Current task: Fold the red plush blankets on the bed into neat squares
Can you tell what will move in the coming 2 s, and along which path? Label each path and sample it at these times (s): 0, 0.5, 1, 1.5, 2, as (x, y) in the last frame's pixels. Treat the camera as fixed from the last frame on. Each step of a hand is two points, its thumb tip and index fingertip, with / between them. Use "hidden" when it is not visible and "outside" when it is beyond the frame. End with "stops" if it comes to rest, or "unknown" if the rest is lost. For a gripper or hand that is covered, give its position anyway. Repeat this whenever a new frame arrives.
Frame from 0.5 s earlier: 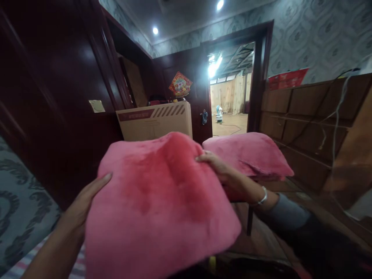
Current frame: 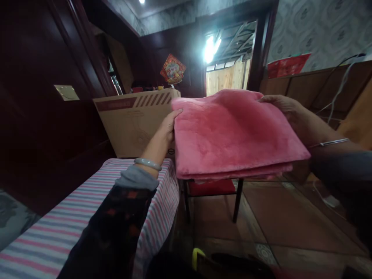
folded red plush blanket: (232, 133) (231, 143) (232, 142) (230, 143) hidden
right hand: (257, 102)/(246, 106) (247, 122)/(239, 122) (247, 121)/(247, 115) (263, 114)/(266, 105) (149, 268)/(144, 264)

